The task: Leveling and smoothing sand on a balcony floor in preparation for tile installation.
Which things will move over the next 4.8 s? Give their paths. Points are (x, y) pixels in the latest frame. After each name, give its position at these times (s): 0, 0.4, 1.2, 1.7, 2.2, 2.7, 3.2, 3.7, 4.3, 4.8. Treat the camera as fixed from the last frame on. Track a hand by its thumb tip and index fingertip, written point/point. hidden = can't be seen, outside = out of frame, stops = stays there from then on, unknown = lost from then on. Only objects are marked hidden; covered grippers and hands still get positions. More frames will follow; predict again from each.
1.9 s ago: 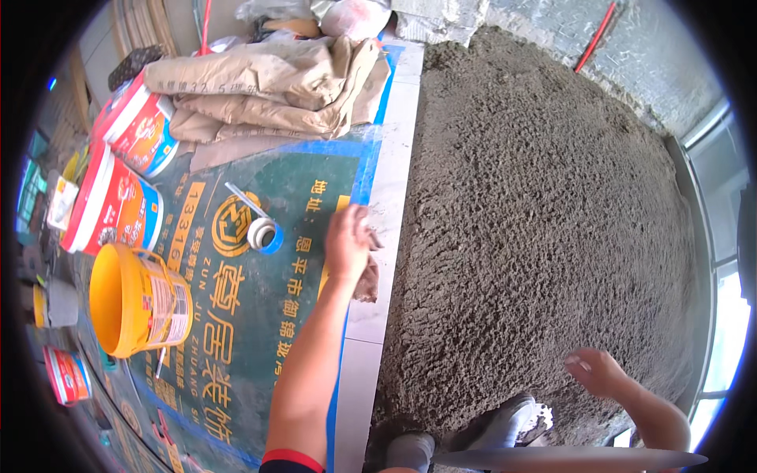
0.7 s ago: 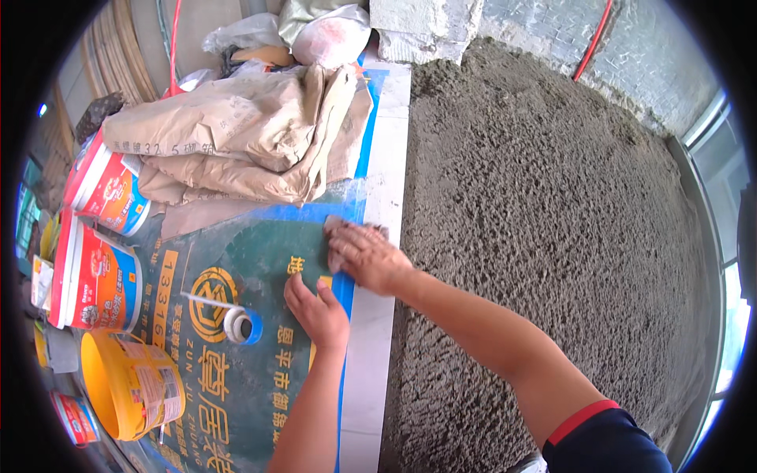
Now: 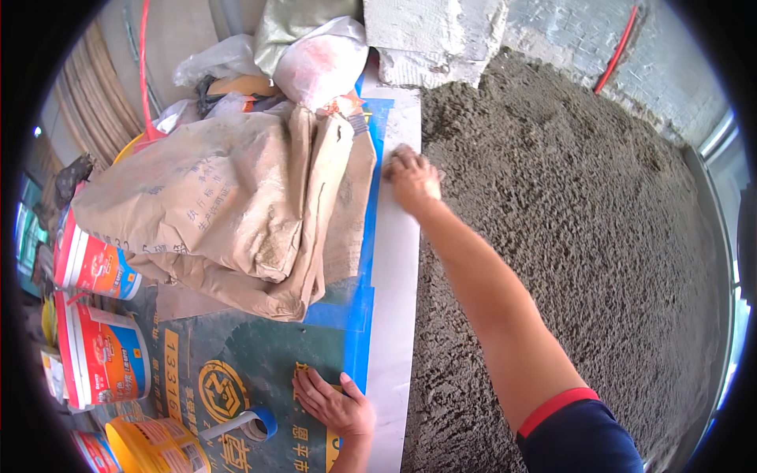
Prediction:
brown cloth rag: (399, 163) (399, 162) (550, 243) (410, 231) (381, 252) (385, 418) outside (371, 471) outside outside
left hand: (342, 375)/(309, 370) (346, 375)/(310, 370) (339, 369)/(307, 363) (337, 371)/(308, 363) (339, 369)/(311, 360) (332, 363)/(309, 351) outside outside outside outside
right hand: (396, 176)/(395, 162) (407, 172)/(394, 164) (561, 247)/(541, 240) (430, 241)/(429, 225) (408, 272)/(402, 269) (401, 430)/(393, 415) outside (381, 472)/(369, 463) outside outside

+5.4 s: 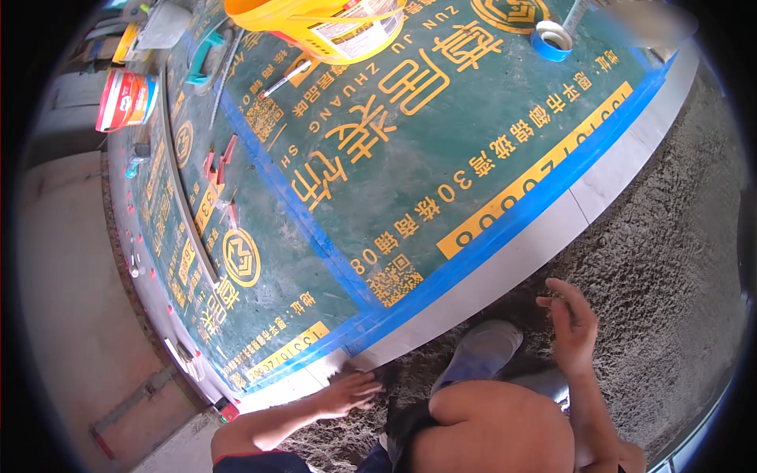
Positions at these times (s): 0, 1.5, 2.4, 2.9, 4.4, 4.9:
brown cloth rag: (357, 383) (294, 253) (256, 233) (341, 178) (368, 175) (368, 175)
left hand: (353, 404)/(379, 393) (251, 229)/(290, 214) (217, 250)/(205, 194) (285, 184)/(275, 159) (320, 48)/(312, 49) (352, 27)/(349, 11)
right hand: (559, 301)/(553, 282) (562, 299)/(556, 290) (548, 314)/(546, 299) (510, 317)/(507, 304) (623, 387)/(628, 370) (624, 392)/(629, 374)

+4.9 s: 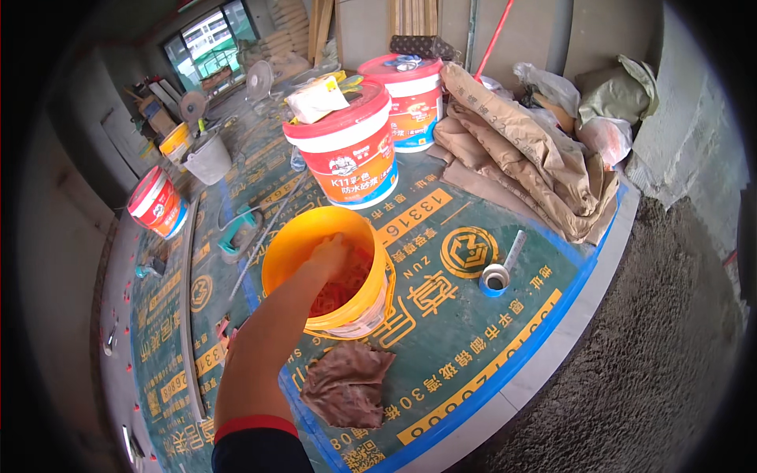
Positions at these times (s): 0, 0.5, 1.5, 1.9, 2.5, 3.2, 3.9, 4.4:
small clear tile leveling clip: hidden hidden (488, 448) (536, 456) (641, 334) (625, 240) (621, 246) (621, 246)
left hand: (350, 268)/(349, 251) (330, 258)/(333, 252) (483, 460)/(497, 437) (487, 380)/(486, 370) (552, 288)/(552, 274) stops
right hand: outside outside (493, 458)/(500, 441) (539, 446)/(533, 444) (647, 329)/(643, 332) (631, 238)/(630, 239) stops

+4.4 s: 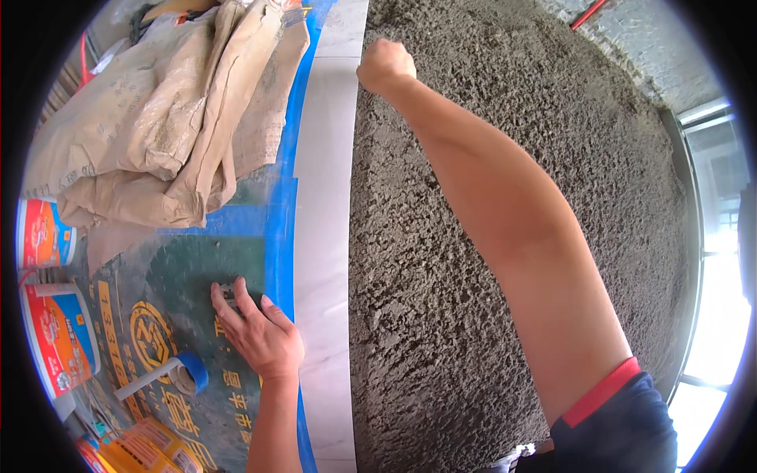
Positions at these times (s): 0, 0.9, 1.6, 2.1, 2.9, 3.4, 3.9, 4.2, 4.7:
small clear tile leveling clip: (365, 83) (366, 80) (363, 78) (373, 81) (372, 77) (375, 87) (375, 77) (373, 83) (391, 69)
left hand: (260, 299)/(236, 280) (264, 300)/(238, 279) (267, 301)/(241, 279) (270, 301)/(244, 279) (272, 302)/(245, 280) (270, 302)/(242, 279) (269, 300)/(241, 277) (269, 302)/(240, 278) (280, 292)/(252, 268)
right hand: (371, 68)/(373, 66) (367, 74)/(375, 64) (366, 70)/(366, 79) (372, 71)/(372, 77) (369, 60)/(372, 69) (379, 79)/(381, 81) (377, 74)/(385, 72) (363, 70)/(362, 78) (390, 63)/(389, 66)

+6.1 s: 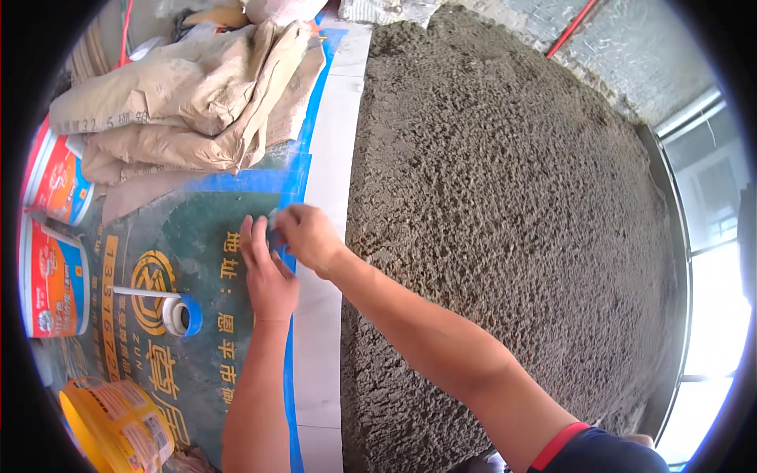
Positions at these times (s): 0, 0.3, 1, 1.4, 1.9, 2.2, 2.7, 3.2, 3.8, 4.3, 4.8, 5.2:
small clear tile leveling clip: (273, 220) (383, 202) hidden hidden (386, 176) (495, 242) (467, 271) (368, 197) hidden hidden (347, 204) (347, 209)
left hand: (271, 253)/(263, 223) (263, 248)/(249, 222) (257, 246)/(250, 217) (260, 244)/(253, 216) (257, 247)/(252, 218) (245, 251)/(249, 223) (250, 255)/(253, 229) (260, 259)/(264, 231) (268, 253)/(271, 227) stops
right hand: (281, 217)/(277, 227) (392, 181)/(382, 190) (364, 178)/(362, 171) (356, 179)/(352, 171) (399, 169)/(392, 166) (478, 239)/(474, 242) (446, 283)/(450, 286) (376, 199)/(369, 198) (362, 193)/(358, 189) (356, 197)/(352, 194) (362, 194)/(359, 200) (359, 204)/(358, 214)

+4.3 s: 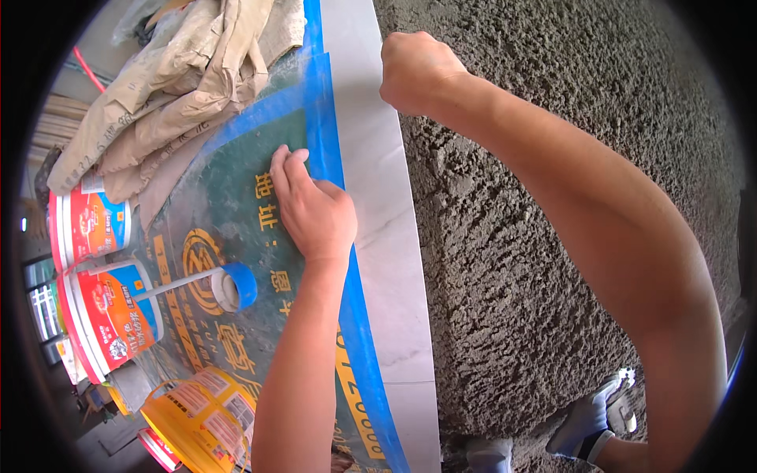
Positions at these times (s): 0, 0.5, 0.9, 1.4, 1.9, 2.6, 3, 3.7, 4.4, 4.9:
small clear tile leveling clip: hidden (394, 95) (397, 101) (408, 111) (399, 103) (393, 108) (393, 108) (393, 108) hidden hidden
small clear tile leveling clip: hidden hidden hidden hidden hidden hidden (481, 433) (439, 329) (439, 323) (444, 328)
left hand: (309, 183)/(304, 153) (312, 180)/(304, 152) (316, 180)/(304, 153) (320, 184)/(308, 155) (320, 180)/(307, 150) (431, 305)/(385, 251) (480, 442)/(468, 398) (306, 342)/(282, 333) stops
right hand: (402, 83)/(397, 82) (410, 80)/(410, 88) (411, 92)/(414, 105) (435, 109)/(417, 112) (397, 94)/(394, 101) (497, 323)/(497, 297) (483, 439)/(484, 429) (458, 326)/(455, 324) (444, 326)/(452, 323) (447, 323)/(448, 324)

